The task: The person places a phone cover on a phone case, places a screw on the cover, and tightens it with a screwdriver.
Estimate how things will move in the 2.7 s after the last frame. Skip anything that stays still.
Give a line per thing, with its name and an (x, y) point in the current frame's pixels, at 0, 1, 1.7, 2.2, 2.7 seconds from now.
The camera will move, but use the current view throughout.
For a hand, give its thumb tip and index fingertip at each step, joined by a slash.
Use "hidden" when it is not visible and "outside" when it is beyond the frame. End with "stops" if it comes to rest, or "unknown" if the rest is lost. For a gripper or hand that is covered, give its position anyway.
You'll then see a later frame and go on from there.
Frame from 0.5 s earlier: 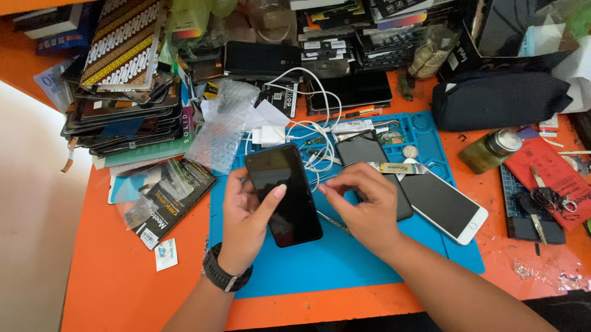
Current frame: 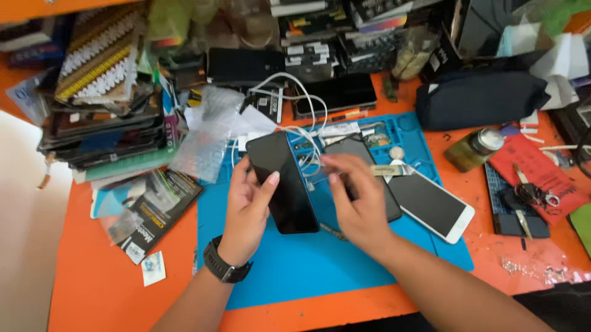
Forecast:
blue-edged smartphone with black screen: (282, 183) (275, 204) stops
left hand: (272, 177)/(260, 151) (277, 202)/(261, 166) (276, 208)/(254, 168) (283, 207)/(266, 159) (279, 207)/(269, 156)
right hand: (336, 170)/(323, 158) (286, 263)/(276, 199) (288, 250)/(273, 203) (290, 248)/(281, 200) (287, 250)/(282, 200)

